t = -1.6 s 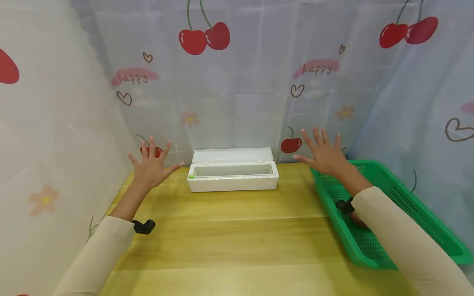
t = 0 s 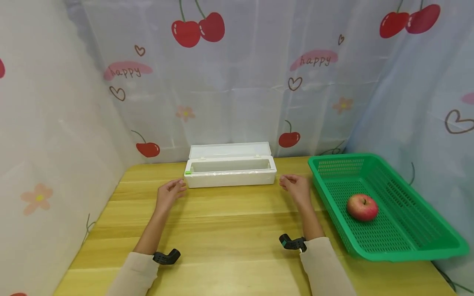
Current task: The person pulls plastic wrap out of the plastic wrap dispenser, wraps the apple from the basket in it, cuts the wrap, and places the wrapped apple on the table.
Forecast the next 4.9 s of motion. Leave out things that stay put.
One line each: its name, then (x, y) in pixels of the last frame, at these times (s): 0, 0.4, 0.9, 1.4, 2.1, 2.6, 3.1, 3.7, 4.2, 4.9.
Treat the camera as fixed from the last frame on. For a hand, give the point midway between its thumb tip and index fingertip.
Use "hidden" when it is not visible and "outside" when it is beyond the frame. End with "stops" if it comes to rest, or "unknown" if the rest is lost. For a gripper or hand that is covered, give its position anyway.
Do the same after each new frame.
left hand: (185, 180) (188, 183) (194, 184) (198, 184) stops
right hand: (283, 176) (281, 179) (275, 180) (272, 178) (271, 179) (271, 181) (269, 178) (265, 177) (267, 178) (269, 178)

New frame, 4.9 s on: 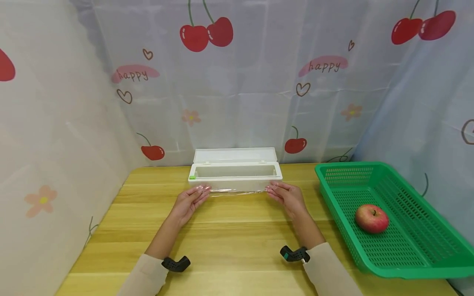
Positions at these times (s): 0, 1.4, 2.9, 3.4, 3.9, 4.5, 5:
clear plastic wrap sheet: (237, 186) (238, 190) (238, 194) (239, 195) (238, 197) stops
left hand: (205, 188) (202, 195) (199, 199) (198, 202) (197, 205) (195, 208) (194, 209)
right hand: (274, 184) (278, 190) (282, 195) (285, 197) (287, 200) unknown

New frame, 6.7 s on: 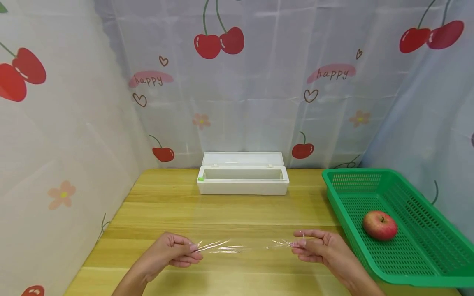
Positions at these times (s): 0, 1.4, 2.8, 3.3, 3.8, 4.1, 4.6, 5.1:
left hand: (199, 250) (204, 268) (202, 235) (207, 237) (208, 238) stops
right hand: (298, 238) (294, 259) (303, 241) (329, 217) (365, 198) (384, 196) (391, 202) (389, 209)

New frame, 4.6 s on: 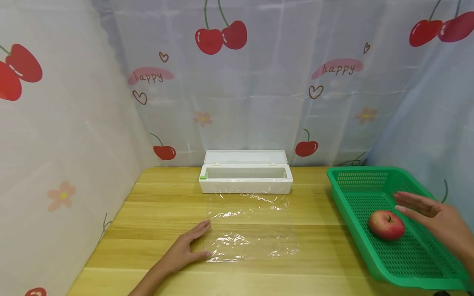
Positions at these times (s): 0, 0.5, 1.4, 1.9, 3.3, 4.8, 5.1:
red apple: (387, 225) (387, 225) (386, 225) (387, 225) (394, 207) (320, 203) (304, 205)
right hand: (398, 202) (396, 208) (391, 215) (390, 220) (397, 202) (322, 199) (306, 201)

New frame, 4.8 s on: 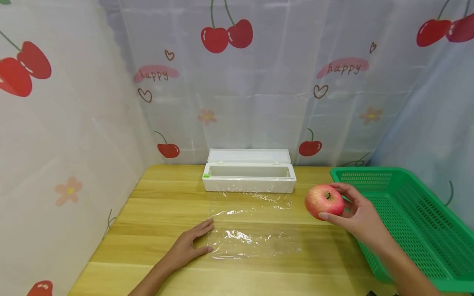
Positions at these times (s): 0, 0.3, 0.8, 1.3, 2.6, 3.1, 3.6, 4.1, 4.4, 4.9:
red apple: (324, 202) (309, 204) (287, 202) (271, 197) (254, 202) stops
right hand: (326, 199) (310, 200) (289, 199) (272, 195) (255, 200) (253, 201) (253, 202) (254, 201) (263, 198) (282, 212)

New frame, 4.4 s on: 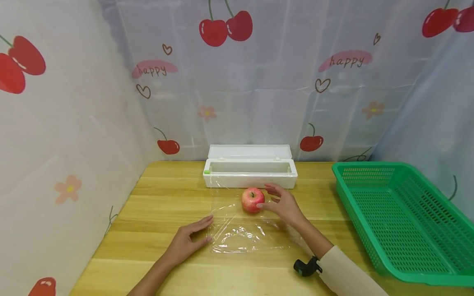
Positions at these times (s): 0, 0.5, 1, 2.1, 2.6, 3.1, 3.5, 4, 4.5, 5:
clear plastic wrap sheet: (252, 221) (252, 221) (252, 221) (253, 222) (254, 221) (253, 221) (253, 219) (254, 216) (254, 207) (252, 201)
left hand: (214, 230) (215, 235) (215, 237) (216, 239) (216, 241) (216, 240) (215, 237) (216, 225) (215, 211) (214, 202)
right hand: (263, 195) (283, 208) (291, 226) (295, 238) (297, 239) (296, 239) (298, 235) (301, 221) (299, 208) (297, 198)

